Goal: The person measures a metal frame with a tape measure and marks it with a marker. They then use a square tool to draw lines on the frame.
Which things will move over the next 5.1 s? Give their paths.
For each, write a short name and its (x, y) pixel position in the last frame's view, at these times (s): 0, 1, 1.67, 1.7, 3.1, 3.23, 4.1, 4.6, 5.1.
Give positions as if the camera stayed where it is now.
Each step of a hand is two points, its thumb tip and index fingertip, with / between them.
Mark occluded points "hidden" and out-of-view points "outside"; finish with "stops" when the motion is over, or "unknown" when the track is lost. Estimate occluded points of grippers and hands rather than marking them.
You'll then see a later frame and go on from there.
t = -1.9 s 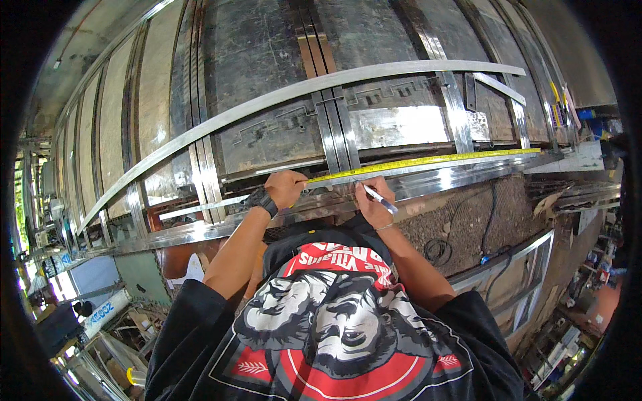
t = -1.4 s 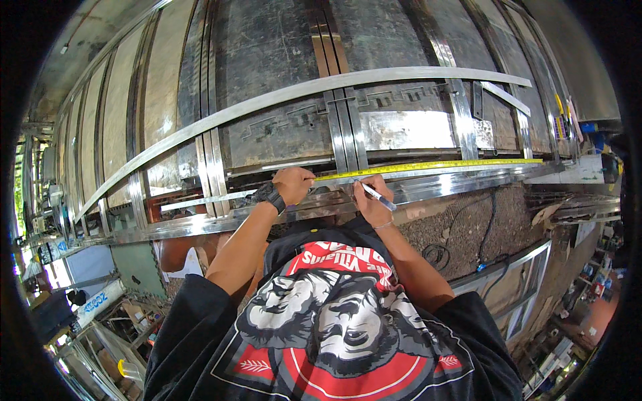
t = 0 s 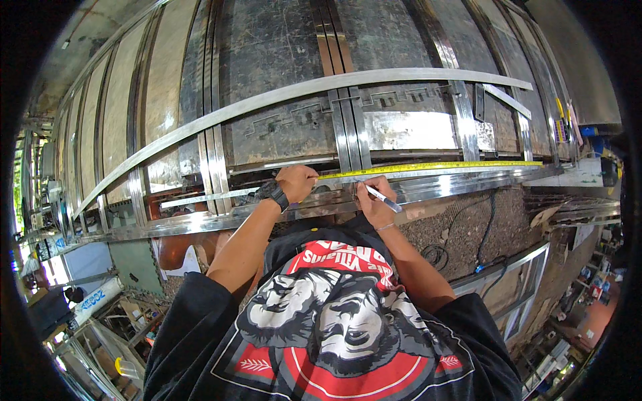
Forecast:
purple and yellow tape measure: (307, 187) (302, 194) (300, 201) stops
white marker pen: (382, 198) (372, 196) (371, 200) (371, 198) (368, 195) stops
right hand: (361, 183)/(368, 186) (351, 183)/(358, 185) (351, 186)/(358, 188) (351, 185)/(358, 187) (346, 184)/(353, 185) stops

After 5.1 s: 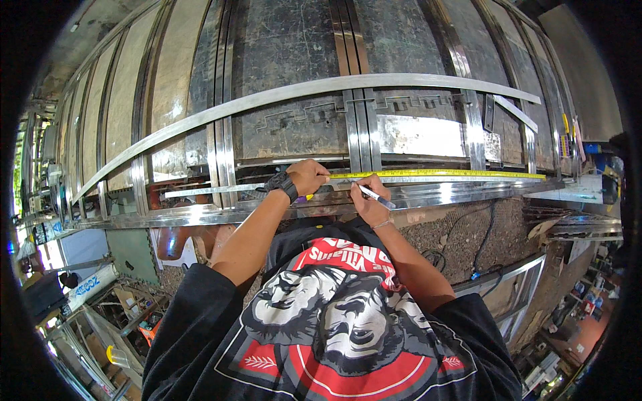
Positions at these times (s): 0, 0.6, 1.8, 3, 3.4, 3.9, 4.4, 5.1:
purple and yellow tape measure: (305, 197) (306, 198) (306, 198) (312, 183) (309, 203) (341, 199) (402, 204) (390, 204)
white marker pen: (375, 196) (367, 194) (373, 195) (441, 224) (447, 226) (477, 228) (531, 214) (536, 200)
long thin metal strip: (399, 180) (399, 180) (399, 180) (399, 180) (399, 180) (399, 180) (399, 180) (435, 182)
left hand: (327, 180)/(326, 177) (328, 180)/(326, 176) (328, 180)/(326, 177) (319, 178)/(320, 173) (324, 187)/(319, 177) (363, 182)/(355, 177) (414, 174)/(407, 174) (394, 175)/(387, 177)
right hand: (353, 184)/(360, 186) (344, 184)/(351, 184) (349, 182)/(356, 184) (439, 204)/(440, 196) (449, 206)/(449, 199) (485, 210)/(485, 205) (531, 198)/(532, 200) (531, 186)/(532, 190)

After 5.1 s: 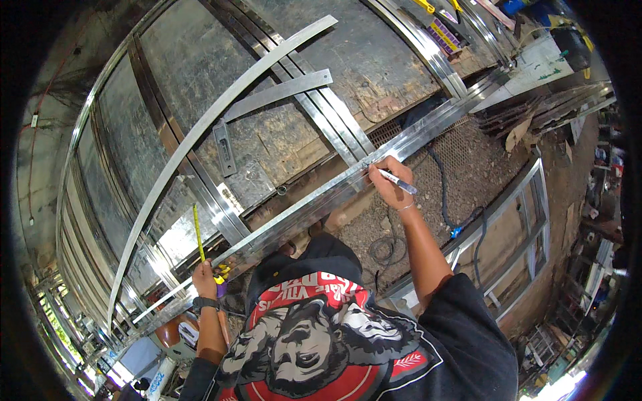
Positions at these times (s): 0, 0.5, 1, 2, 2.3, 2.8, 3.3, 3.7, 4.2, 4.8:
purple and yellow tape measure: (219, 284) (218, 284) (220, 284) (226, 281) (226, 281) (229, 279) (231, 278) (231, 278) (230, 278) (219, 292)
white marker pen: (396, 180) (393, 180) (403, 180) (342, 217) (343, 217) (316, 234) (298, 238) (294, 237) (298, 237) (273, 256)
left hand: (206, 263)/(210, 262) (205, 263)/(210, 265) (206, 262)/(210, 262) (210, 260)/(215, 261) (210, 260)/(215, 262) (212, 258)/(216, 262) (213, 256)/(217, 262) (213, 256)/(217, 262) (213, 256)/(217, 263) (200, 274)/(207, 272)
right hand: (369, 168)/(378, 171) (370, 167)/(376, 169) (372, 166)/(378, 170) (319, 203)/(327, 205) (321, 203)/(328, 206) (290, 225)/(297, 224) (275, 232)/(280, 232) (274, 231)/(280, 231) (275, 231)/(281, 230) (250, 253)/(257, 251)

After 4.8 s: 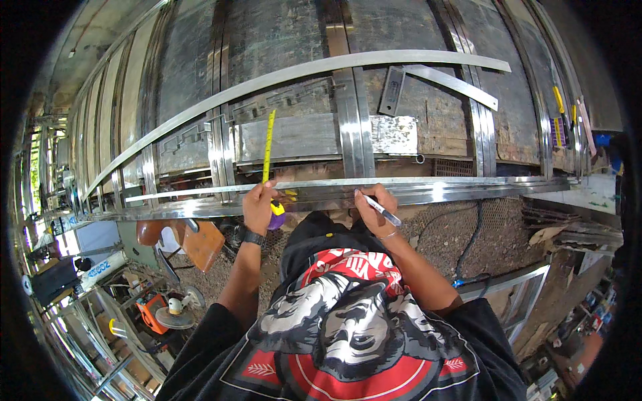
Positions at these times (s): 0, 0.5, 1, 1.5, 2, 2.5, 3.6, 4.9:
purple and yellow tape measure: (276, 216) (237, 228) (238, 227) (216, 220) (217, 221) (217, 223) (219, 221) (189, 217)
white marker pen: (381, 210) (363, 208) (363, 205) (358, 206) (316, 204) (313, 203) (303, 198) (267, 202)
long thin metal strip: (311, 183) (270, 187) (262, 191) (245, 195) (222, 194) (215, 193) (200, 199) (178, 193)
left hand: (269, 185)/(275, 187) (228, 198)/(235, 198) (229, 197)/(237, 197) (204, 194)/(212, 193) (203, 198)/(213, 195) (203, 198)/(212, 195) (204, 196)/(213, 193) (186, 193)/(189, 196)
right hand: (357, 194)/(366, 197) (341, 188)/(348, 191) (343, 187)/(349, 191) (332, 189)/(340, 192) (293, 189)/(301, 191) (291, 190)/(298, 191) (278, 190)/(287, 191) (248, 192)/(254, 192)

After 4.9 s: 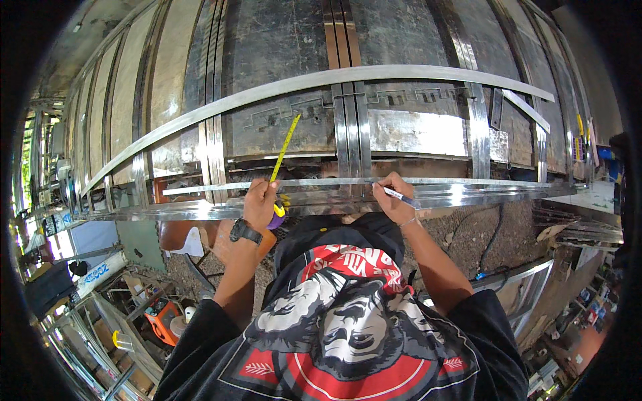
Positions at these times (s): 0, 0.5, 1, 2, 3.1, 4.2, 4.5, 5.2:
purple and yellow tape measure: (277, 216) (275, 214) (278, 201) (286, 201) (291, 201) (284, 203) (312, 181) (403, 140)
white marker pen: (400, 196) (420, 192) (390, 193) (381, 190) (363, 197) (410, 198) (453, 193) (520, 134)
left hand: (276, 184)/(273, 188) (285, 185)/(281, 184) (302, 181)/(302, 177) (309, 180)/(307, 176) (311, 182)/(309, 180) (307, 174)/(298, 156) (326, 143)/(320, 142) (406, 109)/(396, 116)
right hand: (374, 185)/(381, 186) (396, 171)/(398, 172) (381, 174)/(382, 162) (374, 172)/(370, 163) (337, 187)/(346, 188) (400, 177)/(396, 166) (452, 165)/(454, 159) (514, 141)/(518, 126)

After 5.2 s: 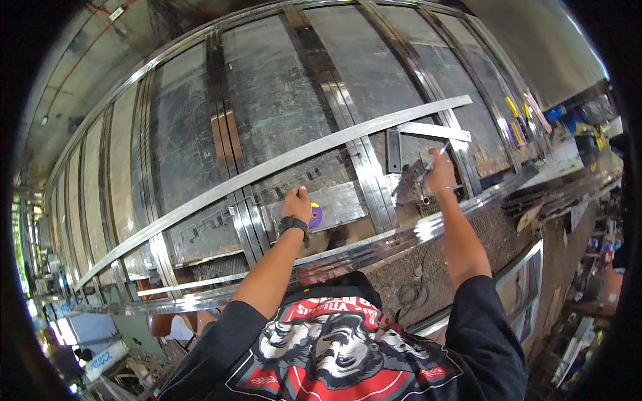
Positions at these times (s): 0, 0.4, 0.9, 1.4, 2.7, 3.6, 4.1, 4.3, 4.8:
white marker pen: (435, 160) (436, 142) (453, 150) (473, 193) (417, 286) (341, 309) (284, 328) (276, 331) (273, 332)
steel try square: (416, 130) (416, 132) (426, 140) (452, 147) (426, 220) (309, 248) (254, 276) (242, 282) (248, 288)
long thin metal strip: (306, 260) (306, 260) (306, 260) (306, 260) (306, 260) (275, 265) (283, 264) (274, 270) (274, 271)
notched metal strip: (239, 205) (239, 205) (239, 205) (239, 205) (280, 171) (207, 146) stops
left hand: (306, 187)/(301, 195) (293, 215)/(291, 209) outside outside (212, 202)/(216, 197) (233, 264)/(237, 259) (223, 246)/(240, 270) (231, 254)/(243, 274) (242, 279)/(248, 278)
right hand: (431, 170)/(431, 154) (436, 144)/(436, 131) (450, 151)/(455, 140) (466, 188)/(478, 186) (409, 268)/(425, 274) (324, 298)/(343, 300) (273, 318)/(287, 320) (265, 324)/(279, 324) (259, 326)/(274, 326)

